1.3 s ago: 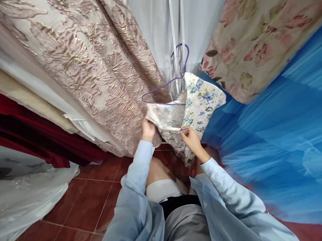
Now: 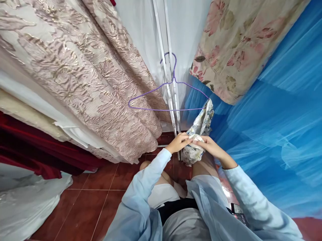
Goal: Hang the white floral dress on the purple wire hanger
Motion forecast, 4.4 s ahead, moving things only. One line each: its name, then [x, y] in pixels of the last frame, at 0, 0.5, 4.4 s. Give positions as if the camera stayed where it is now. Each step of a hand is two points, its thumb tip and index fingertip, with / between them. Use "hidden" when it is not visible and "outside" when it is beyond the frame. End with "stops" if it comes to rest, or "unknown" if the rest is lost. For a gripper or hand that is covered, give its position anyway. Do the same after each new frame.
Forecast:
white floral dress: [197, 134] [198, 148] [187, 107]
purple wire hanger: [173, 91] [173, 91] [184, 65]
left hand: [193, 140]/[185, 144] [183, 149]/[177, 152] [139, 93]/[138, 91]
right hand: [193, 141]/[193, 145] [205, 132]/[203, 135] unknown

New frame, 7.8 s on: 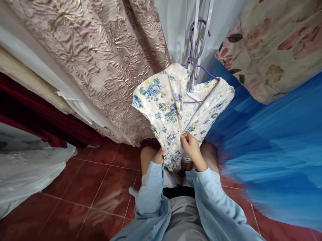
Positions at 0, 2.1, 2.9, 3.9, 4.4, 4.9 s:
white floral dress: [176, 117] [181, 107] [184, 115] [191, 114] [187, 101] [179, 127]
right hand: [181, 136]/[182, 140] [185, 151]/[186, 154] [189, 81]/[195, 86] [184, 96]/[193, 102] [184, 129]/[183, 131] [176, 143]/[178, 133]

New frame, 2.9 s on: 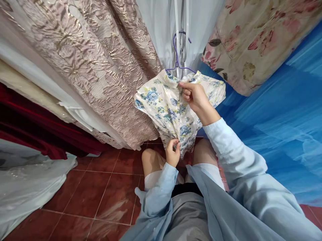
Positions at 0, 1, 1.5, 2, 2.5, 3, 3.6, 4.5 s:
white floral dress: [177, 112] [182, 110] [179, 100] [175, 125] [202, 141] [185, 123] [179, 107] [185, 107]
purple wire hanger: [178, 71] [178, 71] [178, 71] [178, 71] [178, 71] [178, 71] [175, 73] [165, 62]
left hand: [178, 143]/[178, 141] [177, 84]/[176, 88] [123, 59]/[139, 63] [151, 111]/[156, 114] [193, 145]/[194, 147] [154, 130]/[153, 131] [138, 84]/[136, 85] [147, 76]/[146, 80]
right hand: [178, 82]/[183, 86] [175, 95]/[183, 100] [179, 127]/[179, 128] [174, 140]/[175, 131] [207, 126]/[213, 129] unknown

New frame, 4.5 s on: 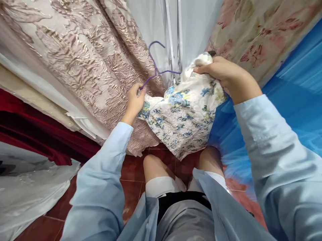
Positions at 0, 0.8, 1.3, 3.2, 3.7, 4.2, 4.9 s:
white floral dress: [184, 115] [160, 147] [167, 146] [166, 150] [187, 127] [183, 120] [184, 119]
purple wire hanger: [161, 78] [162, 113] [167, 118] [171, 128] [199, 93] [181, 90] [179, 88]
left hand: [146, 88]/[146, 92] [192, 99]/[196, 99] [187, 117]/[192, 111] [192, 114]/[185, 116] unknown

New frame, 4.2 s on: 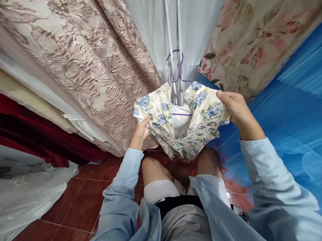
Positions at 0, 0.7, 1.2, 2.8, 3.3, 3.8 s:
white floral dress: [182, 122] [183, 121] [182, 121] [184, 126] [185, 114] [195, 116]
left hand: [151, 116]/[148, 109] [159, 127]/[160, 126] [155, 128]/[153, 125] [177, 95]/[179, 92] [136, 88]/[140, 91] [166, 123]/[168, 120]
right hand: [217, 91]/[218, 100] [178, 137]/[179, 139] [174, 141]/[176, 143] [179, 92]/[180, 99] [177, 126]/[178, 129] [173, 130]/[174, 121]

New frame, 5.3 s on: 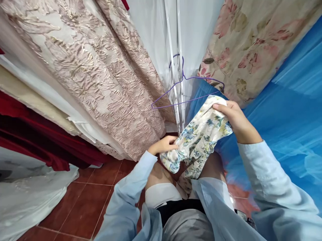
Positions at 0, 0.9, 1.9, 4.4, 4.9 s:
white floral dress: [199, 139] [177, 128] [173, 129] hidden [170, 126]
left hand: [179, 147]/[180, 146] [150, 104]/[153, 104] [140, 101]/[144, 100] unknown
right hand: [211, 106]/[211, 110] [193, 117]/[191, 118] [193, 114]/[189, 115] [188, 132]/[188, 122] [201, 127]/[204, 117]

